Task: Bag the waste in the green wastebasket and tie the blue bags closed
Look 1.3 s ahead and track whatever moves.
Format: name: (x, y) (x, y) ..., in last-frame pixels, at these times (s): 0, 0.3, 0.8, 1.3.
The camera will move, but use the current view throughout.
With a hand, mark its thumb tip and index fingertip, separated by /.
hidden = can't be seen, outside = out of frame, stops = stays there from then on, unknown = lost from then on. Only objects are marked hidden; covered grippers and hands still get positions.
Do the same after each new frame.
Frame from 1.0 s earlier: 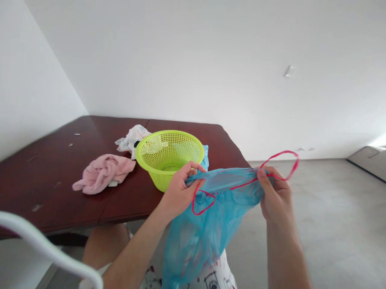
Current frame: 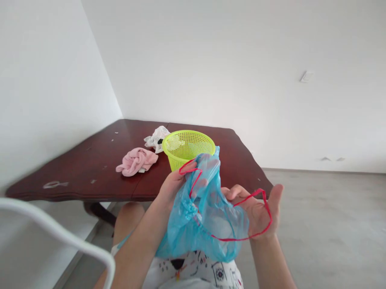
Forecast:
blue drawstring trash bag: (204, 217) (197, 225) (210, 262) (210, 258)
left hand: (196, 165)/(196, 164) (157, 157)/(184, 159) (156, 212)/(147, 221) (146, 223)/(164, 216)
right hand: (283, 185)/(235, 200) (255, 195)/(229, 225) (286, 198)/(275, 206) (270, 211)/(263, 199)

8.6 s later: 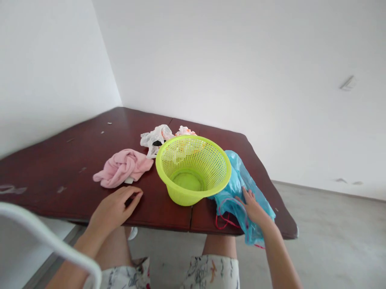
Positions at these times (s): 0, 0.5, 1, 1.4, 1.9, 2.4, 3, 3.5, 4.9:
blue drawstring trash bag: hidden (253, 190) (279, 217) stops
blue drawstring trash bag: (224, 202) (224, 202) (229, 191) (244, 192) (251, 196) (268, 258) (223, 276) outside (161, 284)
left hand: (140, 195)/(140, 195) (140, 194)/(140, 195) (139, 194)/(140, 195) (138, 194)/(140, 195) (138, 196)/(140, 196) (167, 253)/(177, 246) (191, 238)/(197, 235) (222, 288)/(215, 255) (119, 231)/(140, 221)

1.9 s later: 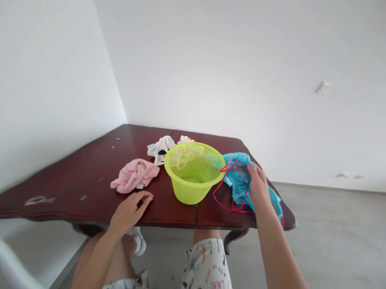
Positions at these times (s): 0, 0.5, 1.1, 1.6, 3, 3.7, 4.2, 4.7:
blue drawstring trash bag: (240, 181) (249, 215) (224, 244) (242, 270) (178, 243) (185, 264) (246, 55) (216, 153)
left hand: (150, 198)/(151, 199) (180, 233)/(187, 232) (198, 221)/(202, 224) (225, 257)/(219, 238) (140, 221)/(156, 213) (110, 232)/(114, 229) unknown
right hand: (249, 164)/(245, 164) (264, 202)/(252, 201) (251, 224)/(243, 230) unknown

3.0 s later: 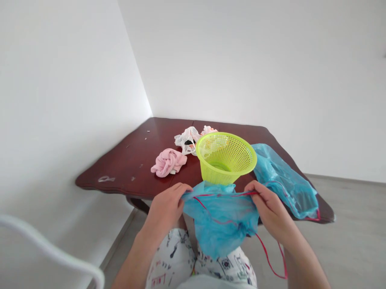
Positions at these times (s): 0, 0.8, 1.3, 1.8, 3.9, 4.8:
blue drawstring trash bag: (220, 218) (233, 227) (290, 48) (256, 140) (227, 151) (228, 154)
left hand: (180, 199)/(192, 193) (175, 203)/(171, 202) unknown
right hand: (249, 193)/(247, 198) (311, 166)/(300, 165) outside (327, 111)/(336, 108) (245, 161)/(261, 167) (238, 149)/(232, 145)

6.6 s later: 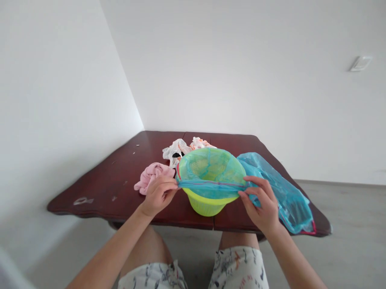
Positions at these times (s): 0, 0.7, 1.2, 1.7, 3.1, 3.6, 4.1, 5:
blue drawstring trash bag: (212, 174) (213, 181) (214, 177) (215, 177) (213, 163) stops
white and orange plastic bag with black print: (176, 151) (176, 151) (176, 151) (176, 151) (178, 136) (222, 132) (221, 136) (206, 139)
left hand: (176, 185)/(177, 189) (183, 200)/(187, 203) (215, 210)/(200, 207) (211, 205)/(197, 202) (178, 138)/(176, 134) (215, 135)/(231, 120) (215, 147)/(206, 108) (208, 139)/(206, 146)
right hand: (241, 191)/(244, 196) (237, 205)/(235, 209) (222, 189)/(232, 203) (207, 188)/(212, 182) unknown

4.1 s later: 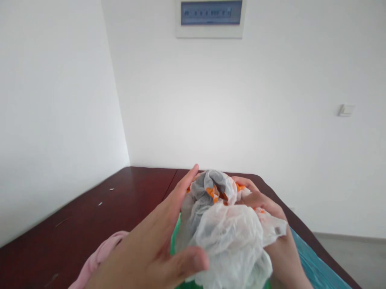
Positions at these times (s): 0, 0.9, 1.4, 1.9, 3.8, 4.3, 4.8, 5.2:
blue drawstring trash bag: (177, 241) (177, 241) (177, 241) (177, 241) (209, 262) (209, 248) (208, 252) (206, 257)
white and orange plastic bag with black print: (226, 225) (198, 222) (225, 209) (209, 202) (209, 248) stops
green plastic wastebasket: outside outside outside outside (208, 266) (209, 251) (208, 255) (206, 262)
left hand: (215, 256)/(199, 171) (201, 227)/(197, 251) (210, 241)/(223, 208) (199, 208)/(209, 182) unknown
right hand: (228, 213)/(233, 218) (200, 236)/(203, 199) (222, 216)/(238, 174) (223, 238)/(221, 193) (224, 212)/(228, 214) (223, 199)/(226, 206) unknown

